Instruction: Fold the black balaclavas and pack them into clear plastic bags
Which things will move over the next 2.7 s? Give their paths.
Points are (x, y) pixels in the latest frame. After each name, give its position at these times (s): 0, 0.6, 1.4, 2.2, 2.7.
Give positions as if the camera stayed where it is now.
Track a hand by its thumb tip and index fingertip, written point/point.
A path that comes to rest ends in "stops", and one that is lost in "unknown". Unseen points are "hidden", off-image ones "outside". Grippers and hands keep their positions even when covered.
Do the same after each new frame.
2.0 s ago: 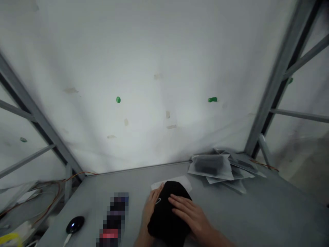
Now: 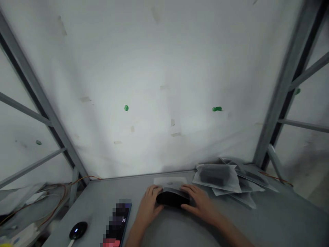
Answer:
black balaclava: (172, 198) (168, 184) (169, 191) (174, 207) (172, 207)
clear plastic bag with logo: (171, 184) (167, 176) (167, 183) (172, 201) (171, 201)
left hand: (157, 204)/(163, 190) (156, 189)/(159, 185) (155, 193)/(164, 181) (157, 226)/(161, 220) (156, 225)/(159, 220)
right hand: (182, 205)/(179, 190) (179, 183)/(178, 182) (187, 190)/(173, 179) (167, 221)/(161, 218) (167, 221)/(163, 220)

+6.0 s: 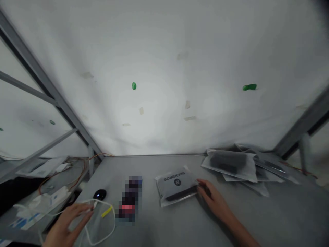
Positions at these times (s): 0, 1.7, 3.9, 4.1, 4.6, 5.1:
black balaclava: (178, 189) (171, 194) hidden hidden hidden hidden
clear plastic bag with logo: (177, 185) (172, 192) hidden hidden hidden hidden
black balaclava: hidden hidden hidden (171, 209) (185, 195) (178, 185)
right hand: (200, 189)/(197, 182) (192, 216)/(189, 211) (199, 213)/(197, 205) (184, 217)/(181, 195) (192, 184)/(189, 182) (203, 182)/(200, 175)

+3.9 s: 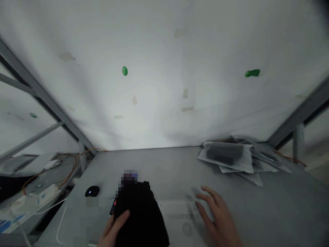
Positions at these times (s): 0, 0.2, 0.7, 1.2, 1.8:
black balaclava: hidden (168, 204) (182, 189) (175, 178) (177, 173)
right hand: (196, 206)/(194, 197) (181, 212)/(178, 189) (189, 177)/(186, 175) (200, 174)/(197, 168) (189, 188)/(188, 172)

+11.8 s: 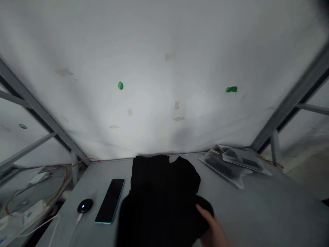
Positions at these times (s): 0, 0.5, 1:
stack of black balaclavas: (162, 220) (163, 195) (164, 177)

